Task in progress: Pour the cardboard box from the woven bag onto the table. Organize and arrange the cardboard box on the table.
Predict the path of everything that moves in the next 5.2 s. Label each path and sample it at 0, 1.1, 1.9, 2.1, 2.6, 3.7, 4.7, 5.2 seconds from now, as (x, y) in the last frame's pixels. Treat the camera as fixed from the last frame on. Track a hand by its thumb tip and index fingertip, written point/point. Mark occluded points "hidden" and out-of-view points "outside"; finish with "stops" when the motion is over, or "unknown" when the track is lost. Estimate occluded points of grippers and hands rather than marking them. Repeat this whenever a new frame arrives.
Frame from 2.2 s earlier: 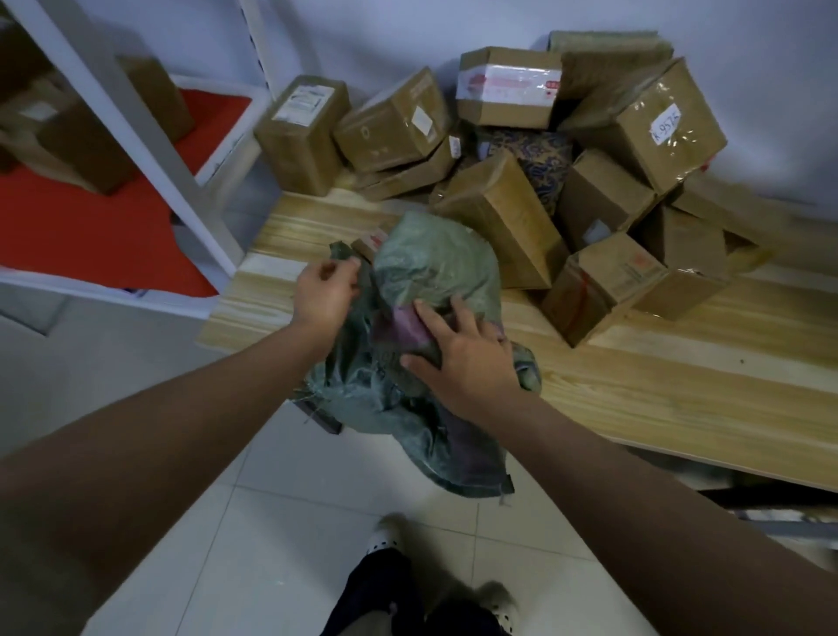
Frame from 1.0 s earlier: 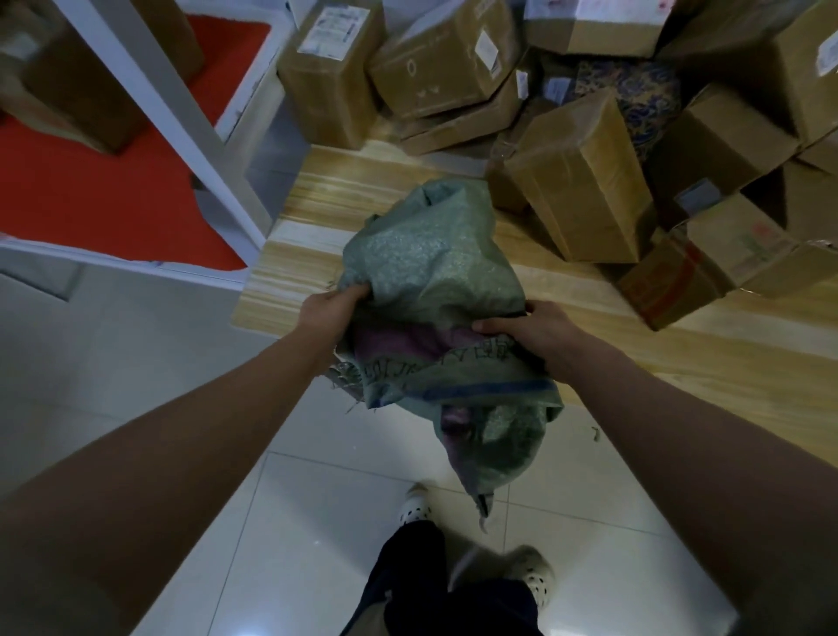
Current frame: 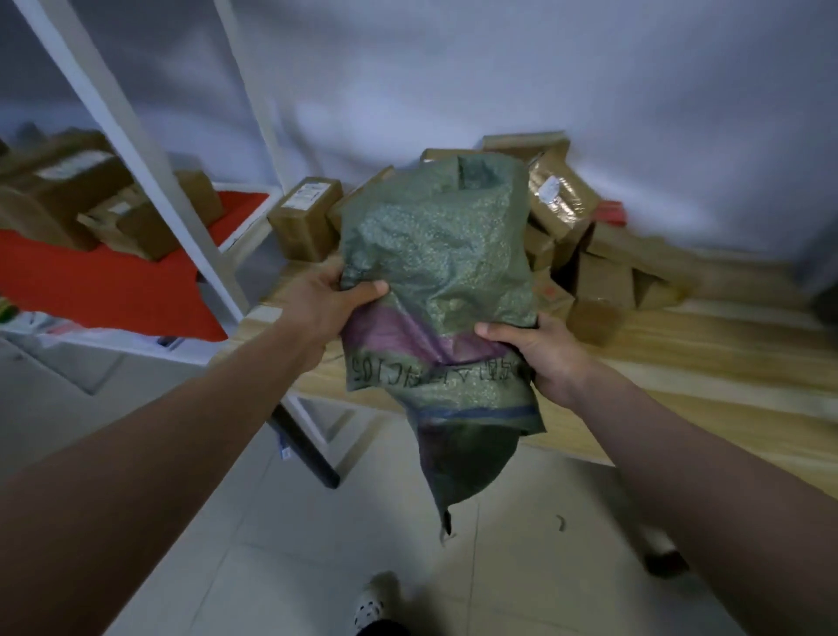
green woven bag: (443, 308) (817, 240) (760, 245) (764, 242) (736, 224) stops
blue patterned box: (459, 219) (459, 219) (459, 219) (459, 219) (459, 219) (459, 219) (460, 239) (459, 241)
long box with yellow-corner label: (450, 274) (450, 274) (450, 274) (450, 274) (450, 274) (445, 306) (421, 350) (421, 350)
box with red and white tape: (445, 155) (445, 155) (445, 155) (445, 155) (445, 155) (445, 155) (450, 170) (470, 209)
large box with black printed band: (524, 144) (524, 144) (524, 144) (524, 144) (524, 144) (524, 144) (585, 166) (580, 171)
large box with numbered sticker: (557, 197) (557, 197) (557, 197) (557, 197) (557, 197) (600, 173) (635, 186) (597, 209)
small box with red and green stamp: (553, 299) (553, 299) (553, 299) (553, 299) (553, 299) (553, 299) (553, 299) (514, 301)
narrow cardboard box with label: (517, 249) (517, 249) (517, 249) (517, 249) (517, 249) (517, 249) (517, 249) (577, 258)
left hand: (388, 286)/(381, 274) (771, 200)/(729, 192) (744, 254)/(735, 246) (728, 230)/(728, 228) (584, 155)/(570, 138) (445, 277)/(437, 254) (456, 239)/(440, 228) (465, 279)/(459, 235)
right hand: (474, 333)/(483, 312) outside (754, 269)/(787, 234) (752, 269)/(790, 235) (580, 174)/(601, 129) (574, 231)/(579, 191) (564, 201)/(563, 174) (489, 302)/(488, 252)

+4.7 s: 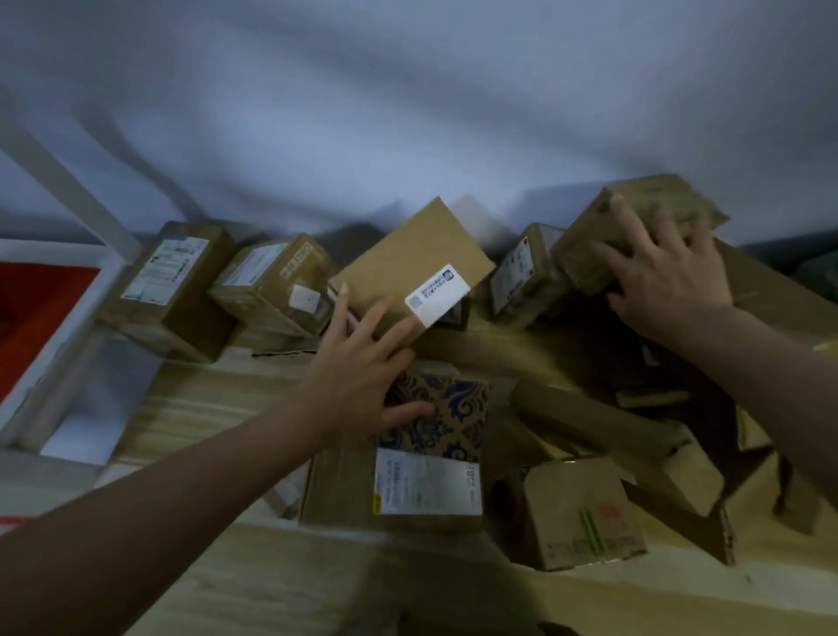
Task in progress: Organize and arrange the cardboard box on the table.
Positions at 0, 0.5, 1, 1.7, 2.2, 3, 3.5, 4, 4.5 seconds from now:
blue patterned box: (439, 413) (441, 449) (395, 459) (350, 474) (303, 536) stops
box with red and white tape: (412, 269) (454, 347) (454, 347) (454, 347) (428, 403) (422, 416) (420, 411) (416, 424) (416, 415)
large box with black printed band: (635, 229) (614, 218) stops
large box with numbered sticker: (746, 308) (681, 358) (681, 358) (681, 358) (681, 358) (681, 358) (584, 369) (592, 385) (581, 391)
small box with red and green stamp: (570, 511) (542, 539) (581, 539) (590, 600) stops
narrow cardboard box with label: (615, 439) (653, 468) (662, 448) (658, 554) stops
left hand: (431, 403)/(400, 354) (453, 503)/(435, 386) (369, 527)/(344, 420) (328, 521)/(317, 441) (241, 435)/(253, 411) (383, 467)/(395, 396) (387, 467)/(377, 383) (376, 469)/(341, 385) (330, 454)/(281, 374)
right hand: (604, 299)/(602, 248) (501, 561)/(488, 429) (574, 558)/(561, 467) (415, 483)/(438, 404) (452, 428)/(480, 372) (561, 456)/(607, 381) (595, 428)/(640, 375) (597, 438)/(624, 374) (576, 435)/(593, 358)

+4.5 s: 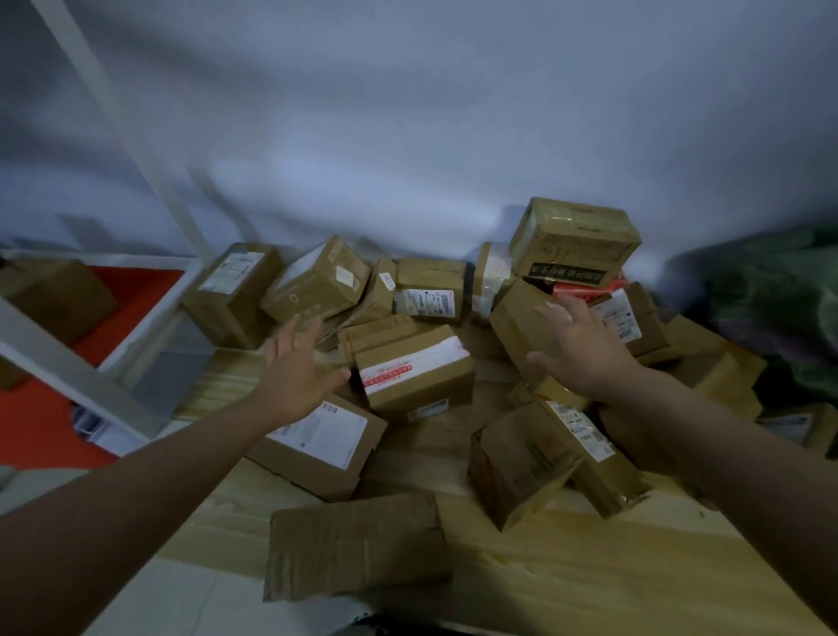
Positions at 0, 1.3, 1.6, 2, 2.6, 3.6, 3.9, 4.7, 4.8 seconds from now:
blue patterned box: (318, 442) (214, 412) (141, 452) (168, 430) (130, 461) (140, 456) stops
long box with yellow-corner label: (356, 544) (356, 544) (356, 544) (356, 544) (356, 544) (356, 544) (356, 544) (358, 492) (346, 473)
tiny box with blue handwriting: (283, 387) (283, 387) (283, 387) (283, 387) (269, 403) (224, 375) (207, 374) stops
left hand: (349, 369)/(318, 316) (180, 384)/(172, 419) (98, 406)/(90, 438) (145, 450)/(105, 475) (205, 454)/(152, 410) (201, 373)/(200, 377) (236, 399)/(215, 374) (318, 514)/(324, 443) (307, 482)/(310, 430)
right hand: (526, 355)/(538, 303) (262, 365)/(270, 374) (220, 415)/(219, 420) (233, 442)/(253, 389) (260, 441)/(293, 385) (301, 388)/(317, 407) (286, 473)/(301, 443) (343, 434)/(351, 402) (358, 410)/(375, 380)

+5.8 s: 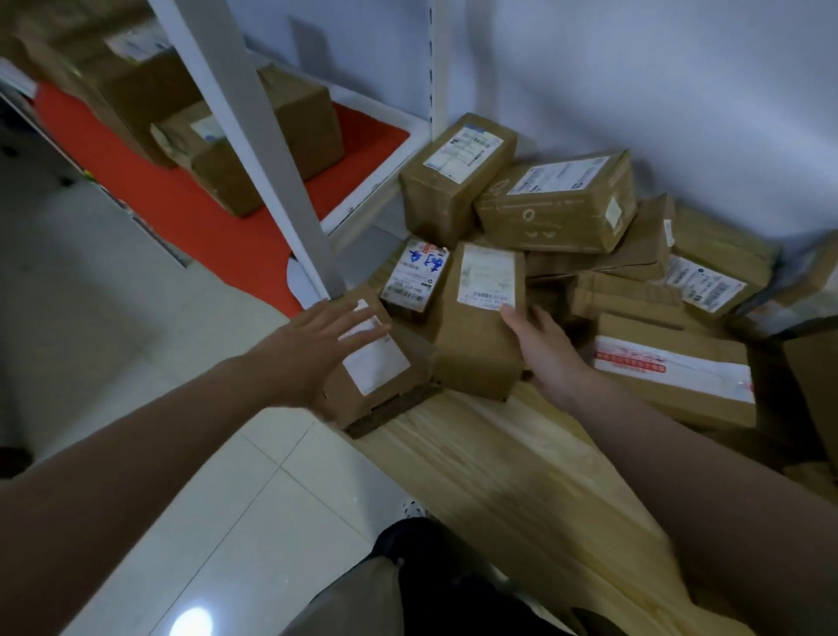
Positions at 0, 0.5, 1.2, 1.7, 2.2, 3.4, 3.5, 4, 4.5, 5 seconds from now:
blue patterned box: (367, 361) (364, 360) (386, 361) stops
long box with yellow-corner label: (481, 319) (471, 295) (475, 273) (466, 270) stops
box with red and white tape: (670, 374) (670, 374) (670, 374) (670, 374) (670, 374) (670, 374) (670, 374) (670, 374) (670, 374) (651, 385)
box with white ring mark: (558, 203) (558, 203) (558, 203) (586, 206) (581, 231) (542, 203) stops
flat box with label and small sticker: (615, 252) (615, 252) (615, 252) (623, 248) (697, 226) (613, 194) (606, 190) (557, 326) (529, 477) (529, 477)
left hand: (344, 431)/(388, 323) (349, 425)/(398, 344) (518, 279)/(499, 222) (570, 234)/(597, 141) (584, 237)/(650, 158) (595, 167)/(587, 175) (578, 180)/(575, 170) (557, 216)/(541, 231) (529, 321)/(525, 326) (627, 343)/(610, 372)
right hand: (504, 302)/(517, 303) (497, 331)/(502, 322) (579, 263)/(578, 253) (638, 250)/(687, 246) (714, 216)/(751, 220) (630, 244)/(650, 199) (635, 266)/(652, 209) (624, 348)/(620, 321) (591, 422)/(588, 405) (693, 377)/(739, 382)

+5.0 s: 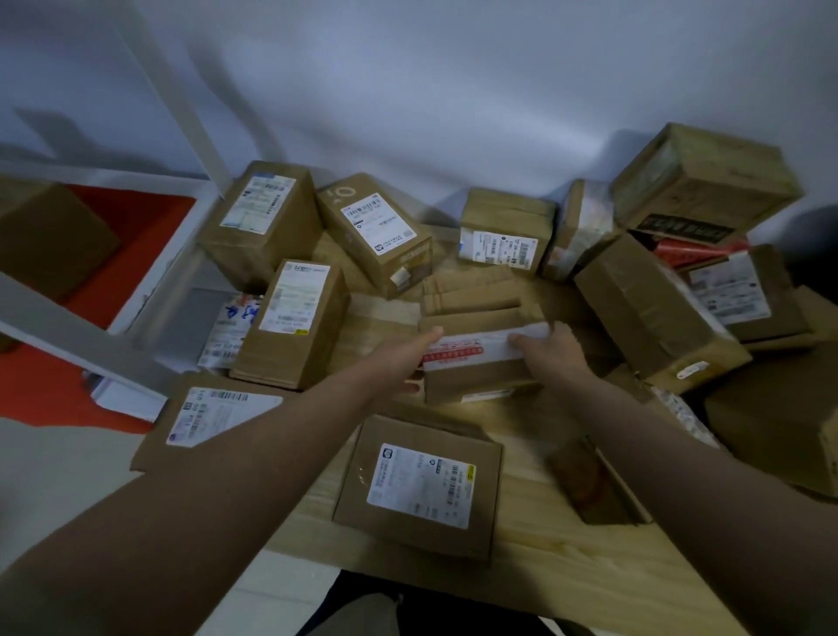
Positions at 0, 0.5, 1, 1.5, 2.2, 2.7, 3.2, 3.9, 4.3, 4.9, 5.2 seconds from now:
long box with yellow-corner label: (291, 321) (291, 321) (291, 321) (291, 321) (291, 321) (291, 321) (291, 321) (292, 321) (287, 342) (286, 341) (281, 347)
box with red and white tape: (482, 357) (437, 322) (450, 348) (451, 365) (406, 367) (394, 322) (387, 326) (369, 343) stops
box with white ring mark: (375, 232) (375, 232) (375, 232) (375, 232) (375, 232) (375, 232) (375, 232) (379, 229) (378, 230) (331, 225) (326, 225)
left hand: (442, 331)/(444, 361) (391, 288)/(381, 296) (404, 299)/(405, 318) (390, 333)/(410, 367) (331, 329)/(327, 335) (334, 295)/(337, 289) (361, 304)/(360, 296) (345, 280)/(324, 250) (364, 292)/(339, 268) (348, 292)/(313, 273) (358, 280)/(333, 257)
right hand: (510, 336)/(549, 324) (471, 331)/(496, 294) (523, 293)/(490, 337) (515, 318)/(498, 311) (419, 348)/(474, 316) (385, 341)/(427, 288) (358, 347)/(413, 298) (373, 256)/(413, 215) (364, 261)/(400, 208) (334, 241)/(357, 233) (389, 245)/(395, 218)

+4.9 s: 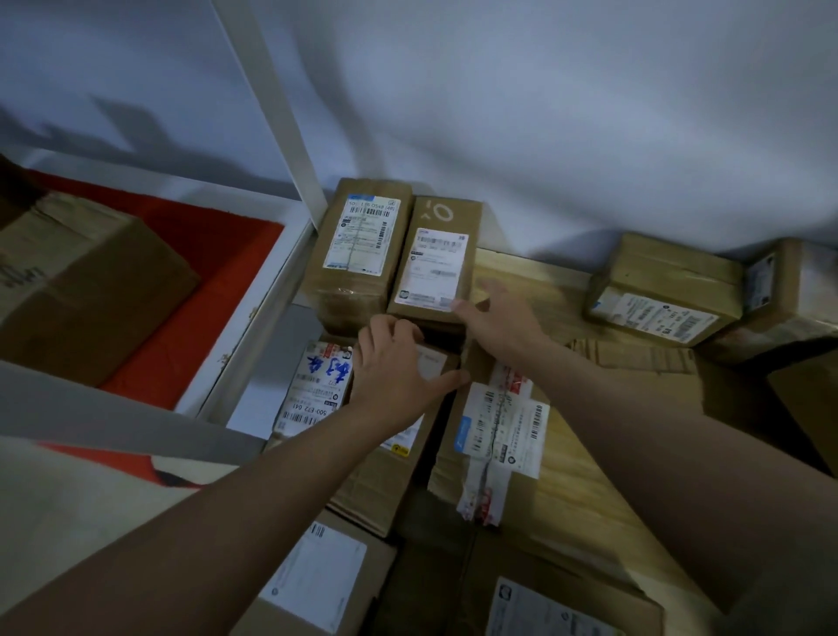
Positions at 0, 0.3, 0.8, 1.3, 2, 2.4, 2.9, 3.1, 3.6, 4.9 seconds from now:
long box with yellow-corner label: (393, 439) (393, 458) (410, 438) (410, 438) (410, 438) (410, 438) (410, 438) (410, 438) (410, 438) hidden
small worn box with label: (642, 371) (642, 371) (648, 387) (704, 397) (664, 345) (530, 278) (551, 295) (555, 297) (559, 296) (558, 291)
small olive-brown box with label: (668, 291) (668, 291) (668, 291) (668, 291) (668, 291) (668, 291) (645, 284) (646, 292) (638, 307) (634, 282)
small box wrapped in white tape: (783, 295) (783, 295) (783, 295) (783, 295) (783, 295) (783, 295) (783, 295) (783, 295) (783, 295) (752, 302)
left hand: (468, 370)/(420, 335) (485, 360)/(450, 320) (569, 353)/(531, 323) (696, 431)/(643, 332) (530, 370)/(510, 301) (489, 335)/(476, 288) (533, 338)/(523, 302) (548, 346)/(538, 308) (556, 353)/(544, 319) (754, 306)/(745, 294)
right hand: (452, 297)/(473, 282) (529, 317)/(535, 276) (654, 376)/(695, 331) outside/(731, 382) (694, 331)/(671, 341) (562, 266)/(563, 278) (659, 322)/(705, 248) (648, 328)/(701, 271) (668, 318)/(666, 324) (785, 299)/outside

